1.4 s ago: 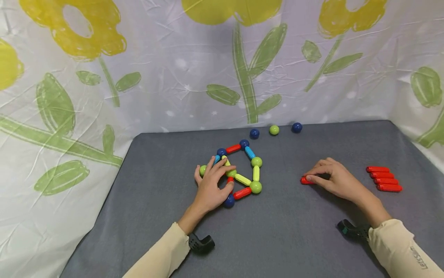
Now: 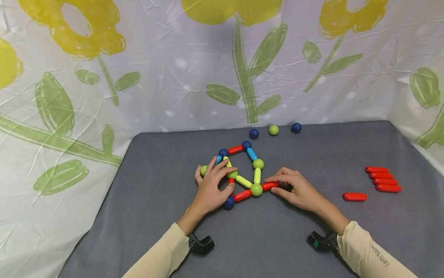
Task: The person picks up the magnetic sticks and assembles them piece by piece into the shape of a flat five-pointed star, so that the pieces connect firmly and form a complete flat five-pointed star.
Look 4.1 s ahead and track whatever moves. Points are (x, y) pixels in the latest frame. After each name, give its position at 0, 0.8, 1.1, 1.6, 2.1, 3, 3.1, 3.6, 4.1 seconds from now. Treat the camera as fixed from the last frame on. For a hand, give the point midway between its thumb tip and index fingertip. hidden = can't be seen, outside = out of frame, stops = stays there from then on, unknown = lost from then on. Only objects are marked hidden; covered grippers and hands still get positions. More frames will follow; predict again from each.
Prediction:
red magnetic stick: (354, 197) (354, 197) (354, 197) (354, 197) (342, 191) (280, 168) (276, 167) (274, 169) (266, 173)
right hand: (262, 185) (273, 182) (297, 185) (332, 194) (324, 188) (272, 169) (270, 169) (269, 172) (268, 175)

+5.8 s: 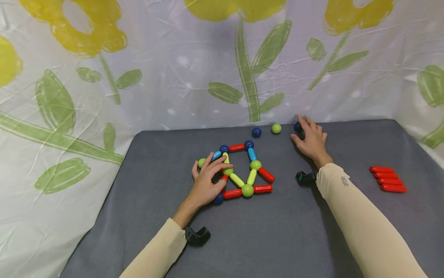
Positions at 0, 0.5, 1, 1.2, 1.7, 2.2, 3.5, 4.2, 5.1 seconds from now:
magnetic stick and ball star assembly: (236, 172) (236, 172) (236, 172) (236, 172) (236, 171) (238, 172) (246, 169) stops
red magnetic stick: (263, 189) (263, 189) (263, 189) (263, 189) (263, 189) (263, 189) (264, 190) (253, 195) (253, 194)
red magnetic stick: (266, 175) (266, 175) (266, 175) (266, 175) (266, 175) (266, 175) (271, 178) (266, 186) (265, 185)
dark blue magnetic ball: (298, 127) (298, 132) (292, 142) (289, 152) (281, 180) (277, 183) (280, 192) (269, 201) (267, 201)
left hand: (223, 173) (223, 172) (223, 173) (223, 173) (223, 172) (223, 172) (232, 179) (226, 180) (235, 179)
right hand: (289, 126) (289, 129) (284, 140) (280, 151) (274, 179) (269, 185) (273, 185) (280, 167) (281, 166)

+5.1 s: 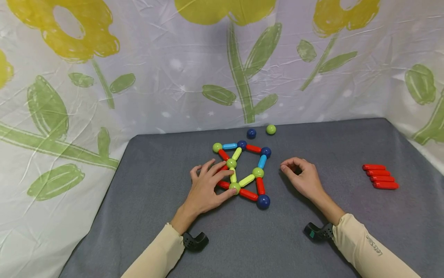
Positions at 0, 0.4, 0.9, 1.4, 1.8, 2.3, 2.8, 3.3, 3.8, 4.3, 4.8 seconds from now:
red magnetic stick: (248, 195) (240, 194) (237, 194) (233, 193) stops
red magnetic stick: (260, 185) (253, 186) (250, 188) stops
dark blue magnetic ball: (263, 202) (253, 202) (249, 203) (245, 203) stops
red magnetic stick: (374, 167) (374, 167) (374, 167) (374, 167) (374, 167) (372, 167) (351, 163) (312, 164) (290, 166) (277, 172) (264, 178)
left hand: (230, 181) (227, 178) (225, 177) (221, 174) stops
right hand: (276, 166) (275, 166) (275, 167) (295, 167) (347, 162) (363, 162) (339, 162) (300, 164) (279, 166) (269, 173) (256, 179)

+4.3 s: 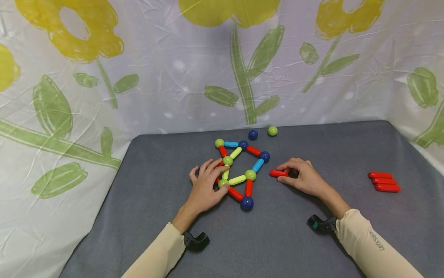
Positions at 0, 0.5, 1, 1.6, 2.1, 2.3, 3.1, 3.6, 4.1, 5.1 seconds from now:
red magnetic stick: (279, 174) (265, 179) stops
red magnetic stick: (380, 175) (380, 175) (380, 175) (380, 175) (380, 175) (380, 175) (380, 175) (380, 175) (377, 173) (316, 158)
pair of red magnetic sticks: (386, 185) (386, 185) (386, 185) (386, 185) (386, 185) (386, 185) (386, 185) (386, 185) (383, 182) (327, 162)
right hand: (271, 174) (258, 180) (257, 179) (258, 179) (258, 178) (258, 177) (328, 168) (371, 171) (373, 176) (307, 156)

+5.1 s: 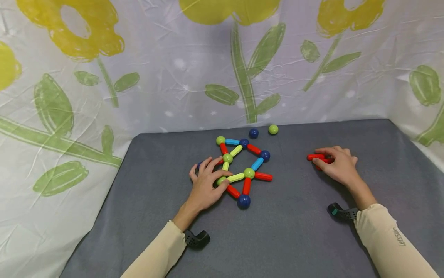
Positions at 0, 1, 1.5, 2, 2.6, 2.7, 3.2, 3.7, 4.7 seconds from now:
red magnetic stick: (317, 157) (278, 166) (275, 168) (274, 169) (273, 170) (270, 169) stops
right hand: (308, 155) (272, 168) (269, 169) (262, 178) (262, 173) (264, 170) (270, 152) (270, 135) (266, 130)

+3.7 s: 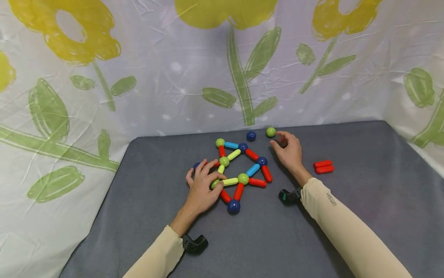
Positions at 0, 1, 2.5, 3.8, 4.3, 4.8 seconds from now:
lime green magnetic ball: (271, 132) (269, 133) (269, 153) (273, 181) stops
right hand: (267, 137) (263, 132) (262, 152) (267, 181) (263, 181) (260, 180)

